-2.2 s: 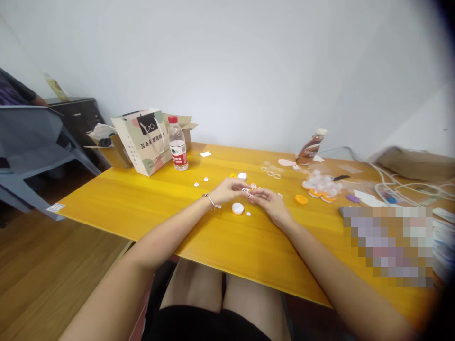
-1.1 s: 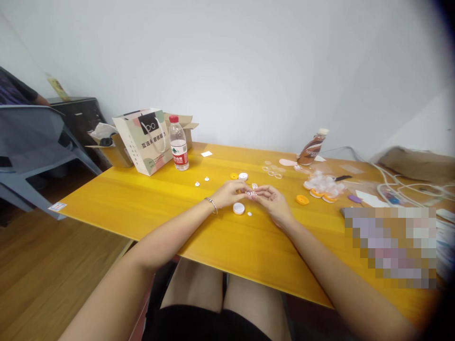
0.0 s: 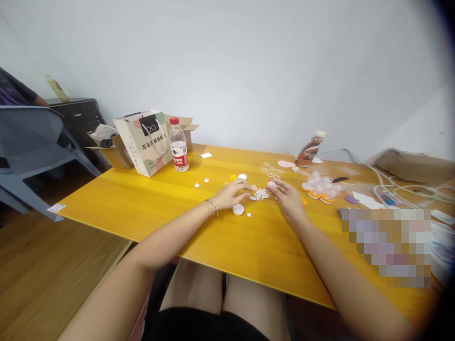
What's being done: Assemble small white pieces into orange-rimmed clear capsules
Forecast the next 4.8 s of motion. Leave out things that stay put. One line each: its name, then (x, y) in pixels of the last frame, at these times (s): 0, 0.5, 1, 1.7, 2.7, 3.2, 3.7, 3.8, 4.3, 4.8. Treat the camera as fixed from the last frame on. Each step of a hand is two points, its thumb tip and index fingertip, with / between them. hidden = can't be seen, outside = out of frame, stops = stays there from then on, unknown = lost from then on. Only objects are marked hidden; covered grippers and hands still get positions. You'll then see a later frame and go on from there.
white round capsule base: (238, 209) (238, 209) (238, 209) (238, 209) (238, 209) (238, 209) (238, 209) (228, 215) (243, 204) (242, 205)
small white printed piece: (272, 185) (265, 190) (257, 191) (255, 192) (251, 196) (249, 194) (238, 180) (239, 181) (241, 196) (243, 200)
left hand: (250, 195)/(255, 192) (251, 205)/(257, 202) (256, 214)/(259, 214) (246, 194)/(248, 190) (249, 198)/(257, 193) (251, 193)/(250, 192) (242, 181)/(239, 180) (242, 182)/(239, 180) (244, 196)/(243, 196) (245, 200)/(246, 200)
right hand: (269, 186)/(271, 182) (265, 189)/(268, 189) (257, 191)/(259, 189) (255, 195)/(256, 191) (253, 197)/(250, 192) (251, 197)/(250, 192) (238, 208)/(244, 196) (232, 216)/(236, 204) (243, 207)/(243, 203) (242, 207)/(243, 203)

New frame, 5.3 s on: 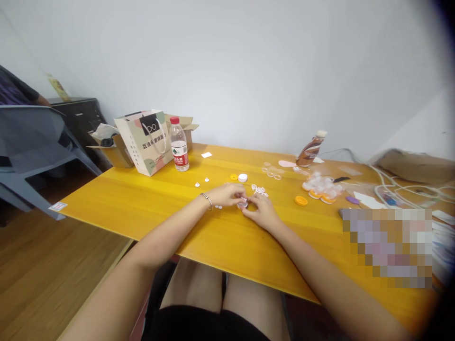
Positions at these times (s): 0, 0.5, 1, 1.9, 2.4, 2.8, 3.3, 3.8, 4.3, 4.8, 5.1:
white round capsule base: (242, 205) (243, 204) (254, 201) (252, 200) (250, 196) (249, 195) (248, 196) (246, 199) stops
clear plastic dome: hidden hidden (266, 167) (250, 193) (247, 191) (246, 191) (245, 191) (245, 194) stops
small white printed piece: (243, 200) (244, 199) (255, 196) hidden hidden hidden hidden hidden hidden hidden hidden
left hand: (244, 201)/(243, 201) (247, 200)/(244, 199) (261, 170)/(268, 161) (252, 189)/(253, 182) (252, 194)/(244, 189) (247, 190)/(249, 185) (249, 190)/(244, 188) (243, 193)/(249, 186) (246, 197)/(251, 192) (247, 196)/(253, 196) (248, 193)/(248, 190)
right hand: (242, 207)/(242, 203) (241, 207)/(243, 202) (254, 207)/(251, 199) (252, 204)/(249, 198) (248, 200)/(245, 194) (247, 199)/(241, 194) (245, 200)/(243, 194) (244, 202)/(240, 194) (245, 203)/(240, 203) (247, 203)/(243, 205) (249, 201)/(245, 204)

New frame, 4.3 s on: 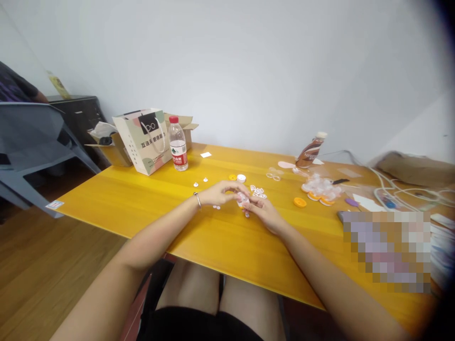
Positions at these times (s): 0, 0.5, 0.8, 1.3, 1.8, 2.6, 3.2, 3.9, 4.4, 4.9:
white round capsule base: (244, 202) (242, 203) (244, 202) (246, 207) (246, 199) (246, 199) (246, 198) (245, 201) (303, 186) (299, 194)
left hand: (244, 198)/(249, 193) (245, 197)/(251, 197) (247, 194)/(246, 191) (244, 194)/(255, 190) (248, 192)/(249, 186) (244, 193)/(252, 179) (244, 190)/(247, 189) (247, 193)/(252, 190) (242, 191)/(246, 185) (232, 184)/(234, 183)
right hand: (243, 204)/(238, 204) (245, 204)/(241, 206) (247, 202)/(243, 205) (252, 204)/(245, 206) (242, 202)/(241, 200) (241, 202)/(240, 200) (241, 203)/(239, 200) (241, 203)/(240, 202) (298, 180)/(307, 180) (294, 192)/(299, 191)

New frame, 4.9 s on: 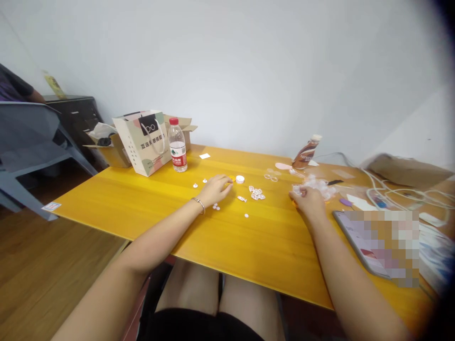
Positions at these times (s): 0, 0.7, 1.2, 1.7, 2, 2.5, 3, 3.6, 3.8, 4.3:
orange round lid: (297, 202) (297, 202) (283, 202) (271, 202) stops
left hand: (232, 185)/(233, 184) (230, 188)/(232, 187) (212, 174)/(216, 173) (200, 185)/(197, 182) (212, 190)/(212, 191) (221, 178)/(218, 179) (212, 183)/(212, 184) (225, 186)/(225, 186) (224, 184)/(228, 180) (231, 181)/(230, 181)
right hand: (291, 192)/(296, 192) (296, 193)/(310, 188) (287, 196)/(298, 197) (262, 200)/(271, 199) (262, 202)/(267, 199) (263, 203)/(265, 198) (265, 203)/(265, 198) stops

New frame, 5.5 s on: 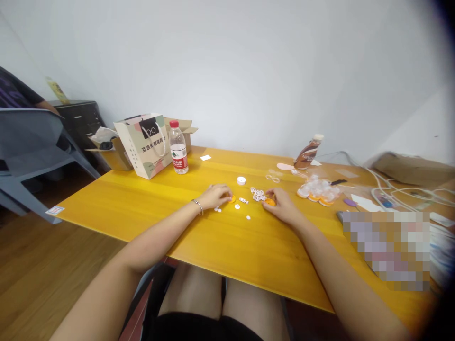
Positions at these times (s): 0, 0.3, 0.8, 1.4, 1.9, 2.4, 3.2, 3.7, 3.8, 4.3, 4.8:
yellow-orange disc: (232, 199) (241, 195) (246, 199) (249, 198) (243, 201) (244, 201) (245, 203) (249, 198) (249, 198) (253, 197) (282, 180)
left hand: (232, 198)/(231, 197) (238, 195)/(239, 195) (244, 201)/(245, 200) (222, 187)/(224, 187) (225, 185)/(223, 188) (221, 186)/(220, 188) (242, 202)/(242, 203) (240, 203)/(246, 201) (239, 203)/(247, 200) (241, 200)/(254, 195) (231, 182)/(236, 181)
right hand: (264, 201)/(266, 195) (249, 199)/(252, 193) (245, 202)/(245, 194) (250, 199)/(251, 193) (243, 204)/(244, 198) (246, 203)/(246, 197) (245, 205)/(245, 199) (249, 200)/(248, 195) (250, 200)/(249, 194) (255, 195)/(254, 190) (284, 181)/(287, 177)

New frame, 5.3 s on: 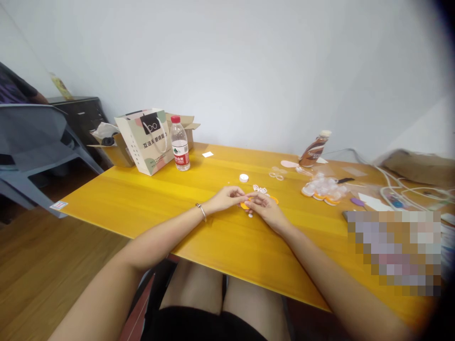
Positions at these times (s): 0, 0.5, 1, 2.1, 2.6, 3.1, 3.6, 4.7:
yellow-orange disc: (246, 205) (246, 204) (247, 203) (252, 195) (253, 194) (253, 195) (276, 183) (249, 195)
left hand: (248, 198)/(246, 199) (247, 200)/(244, 200) (248, 201)/(244, 201) (236, 193)/(236, 193) (218, 205)/(220, 201) (220, 210)/(219, 205) (227, 209)/(227, 206) (244, 196)/(245, 192)
right hand: (246, 203)/(245, 198) (248, 201)/(245, 197) (246, 203)/(245, 198) (252, 198)/(253, 190) (253, 197)/(255, 190) (253, 198)/(254, 191) (273, 185)/(278, 179) (249, 201)/(251, 191)

